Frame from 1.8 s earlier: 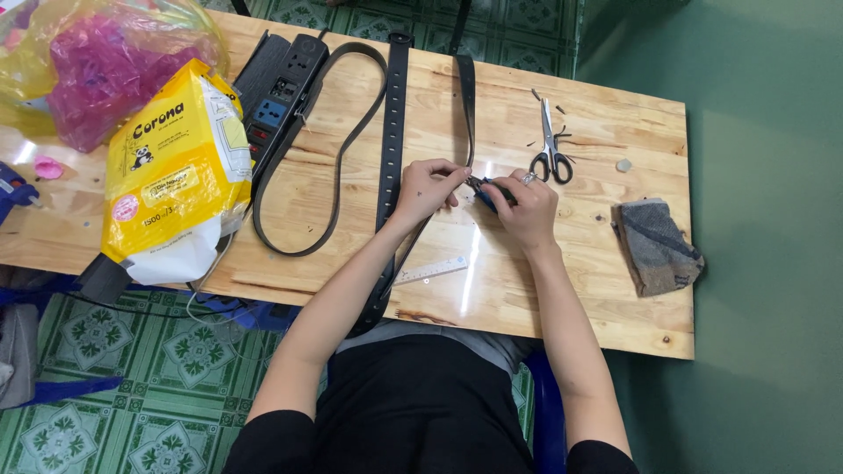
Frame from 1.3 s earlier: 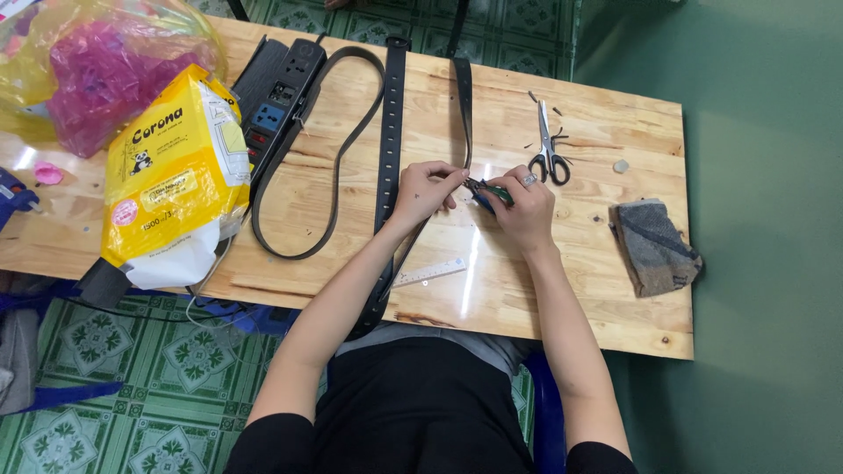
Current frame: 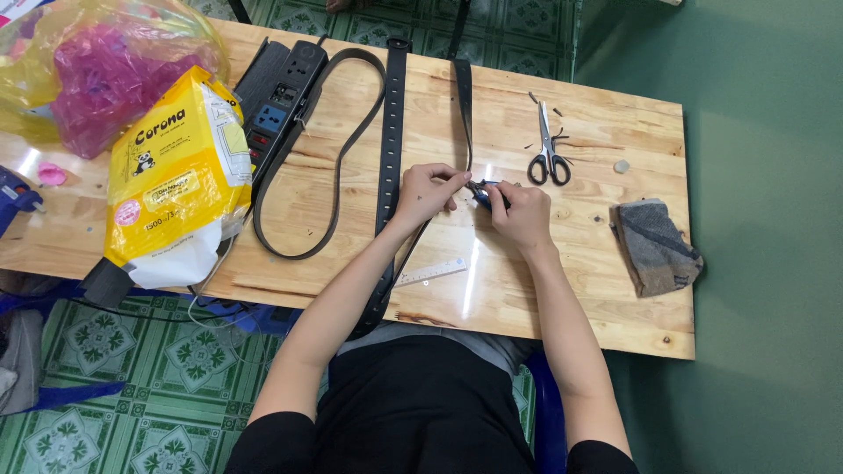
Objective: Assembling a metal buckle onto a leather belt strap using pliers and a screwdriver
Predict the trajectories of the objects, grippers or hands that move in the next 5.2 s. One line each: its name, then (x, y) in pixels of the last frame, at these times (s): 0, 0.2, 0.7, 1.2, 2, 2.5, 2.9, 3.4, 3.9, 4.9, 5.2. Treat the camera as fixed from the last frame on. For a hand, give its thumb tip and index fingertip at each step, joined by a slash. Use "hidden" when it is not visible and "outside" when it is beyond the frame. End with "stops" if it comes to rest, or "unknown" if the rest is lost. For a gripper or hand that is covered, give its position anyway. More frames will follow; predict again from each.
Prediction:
black leather belt strap without buckle: (466, 172) (467, 172) (465, 172) (465, 172) (436, 176) stops
small green-handled screwdriver: (501, 196) (500, 196) (496, 194) (497, 194) (499, 194) (499, 195) (500, 195) (500, 193) (501, 185) (559, 173) (556, 177)
left hand: (466, 178)/(466, 177) (467, 176)/(466, 177) (464, 175)/(464, 177) (464, 176)/(463, 177) (439, 165)/(442, 168) (441, 159)/(441, 168) (439, 160)/(442, 167) (441, 161)/(442, 169) (444, 160)/(442, 167) (449, 163)/(436, 160) (444, 161)/(428, 145)
right hand: (489, 188)/(493, 198) (486, 185)/(491, 190) (483, 189)/(490, 188) (484, 188)/(491, 192) (486, 188)/(497, 193) (482, 189)/(495, 192) (484, 188)/(495, 193) (485, 188)/(497, 192) (489, 182)/(501, 182) (553, 169)/(553, 166) (551, 177)/(548, 172)

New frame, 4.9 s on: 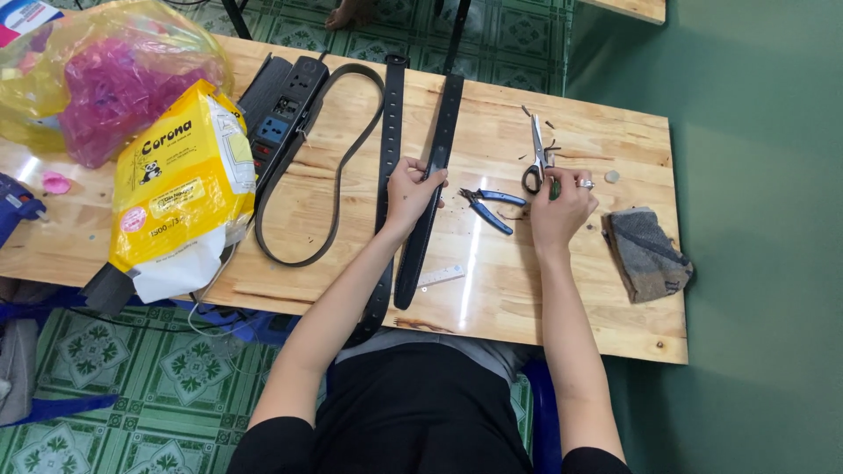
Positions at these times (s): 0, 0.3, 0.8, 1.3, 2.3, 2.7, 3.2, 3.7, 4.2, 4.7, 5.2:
blue-handled pliers: (487, 204) (487, 204) (487, 204) (487, 204) (487, 204) (487, 204) (487, 204) (487, 204) (487, 204) (485, 200) (507, 185)
small green-handled screwdriver: (552, 183) (549, 187) (505, 198) (494, 202) (487, 210) (492, 208) (500, 205) (541, 193) (542, 196) (557, 208) (557, 208)
left hand: (446, 173)/(434, 170) (441, 171)/(426, 156) (445, 171)/(438, 167) (445, 172)/(438, 171) (446, 176)/(437, 189) (445, 177)/(433, 189) (444, 178)/(438, 184) (423, 156)/(438, 183) (423, 160)/(439, 175) (448, 159)/(446, 174) (458, 178)/(462, 172)
right hand: (546, 180)/(546, 177) (544, 187)/(542, 183) (498, 189)/(495, 191) (486, 196)/(482, 201) (479, 200)/(472, 200) (485, 199)/(476, 201) (494, 197)/(484, 199) (536, 188)/(533, 187) (541, 194)/(539, 191) (483, 216)/(495, 207) (503, 198)/(508, 181)

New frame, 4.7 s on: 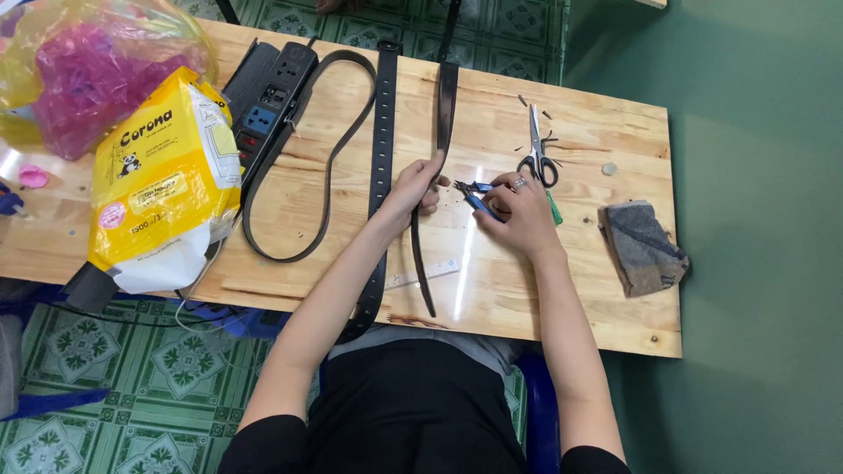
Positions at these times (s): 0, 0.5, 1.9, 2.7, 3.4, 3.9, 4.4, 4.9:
black leather belt strap without buckle: (428, 182) (443, 179) (469, 186) (472, 188) (462, 178) (463, 187) (459, 185) (455, 179)
blue-handled pliers: (479, 196) (502, 181) (507, 196) (506, 201) (508, 199) (498, 202) stops
left hand: (442, 152)/(440, 167) (452, 172)/(457, 165) (480, 193)/(472, 188) (482, 195)/(471, 193) (473, 185)/(459, 183) (466, 186)/(457, 198) (456, 181)/(453, 195) (455, 175)/(452, 189)
right hand: (478, 211)/(490, 201) (499, 192)/(503, 175) (499, 211)/(509, 172) (489, 208)/(501, 180) (494, 207)/(506, 173) (480, 209)/(493, 175) (476, 210)/(485, 177) (479, 205)/(491, 173)

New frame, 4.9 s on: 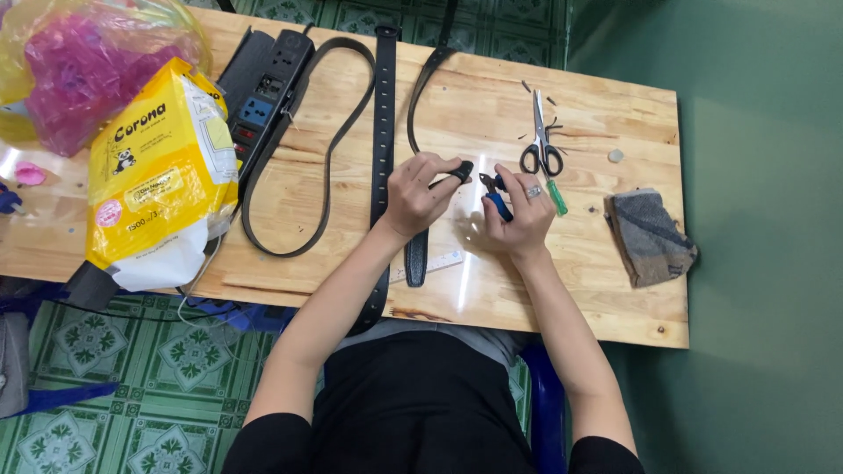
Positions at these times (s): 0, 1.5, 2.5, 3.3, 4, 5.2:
black leather belt strap without buckle: (458, 171) (467, 176) (472, 174) (475, 176) (463, 162) (434, 173)
blue-handled pliers: (497, 194) (498, 195) (500, 192) (507, 192) (536, 181) (482, 196)
left hand: (458, 168)/(455, 182) (475, 176)/(467, 181) (481, 180)/(472, 178) (484, 185)/(473, 181) (471, 165)/(457, 169) (438, 158)/(429, 152)
right hand: (484, 198)/(495, 165) (484, 200)/(495, 164) (493, 198)/(492, 172) (490, 199)/(502, 163) (528, 182)/(527, 161) (470, 200)/(481, 180)

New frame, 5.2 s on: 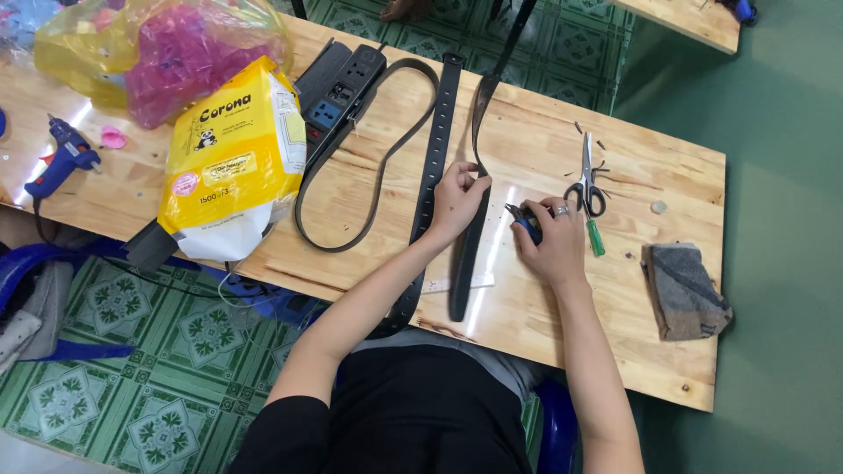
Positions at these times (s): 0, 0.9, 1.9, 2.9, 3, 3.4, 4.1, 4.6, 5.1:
black leather belt strap without buckle: (479, 192) (473, 191) (475, 190) (501, 198) (503, 198) (503, 199) (502, 200) (491, 189) (481, 180)
black-handled scissors: (586, 180) (586, 180) (612, 171) (575, 218) (571, 221) (565, 224) (566, 227) (530, 220) (534, 205)
left hand: (486, 178)/(478, 172) (481, 172)/(479, 172) (487, 166)/(487, 173) (511, 183)/(508, 194) (512, 182)/(510, 192) (513, 186)/(511, 196) (509, 186)/(508, 199) (495, 187)/(496, 190) (488, 177)/(482, 184)
right hand: (512, 223)/(525, 206) (579, 207)/(585, 202) (621, 200)/(624, 201) (637, 215)/(631, 225) (610, 222)/(614, 229) (596, 242)/(600, 243) (586, 246)/(594, 243) (528, 253)/(538, 241) (546, 222)/(541, 214)

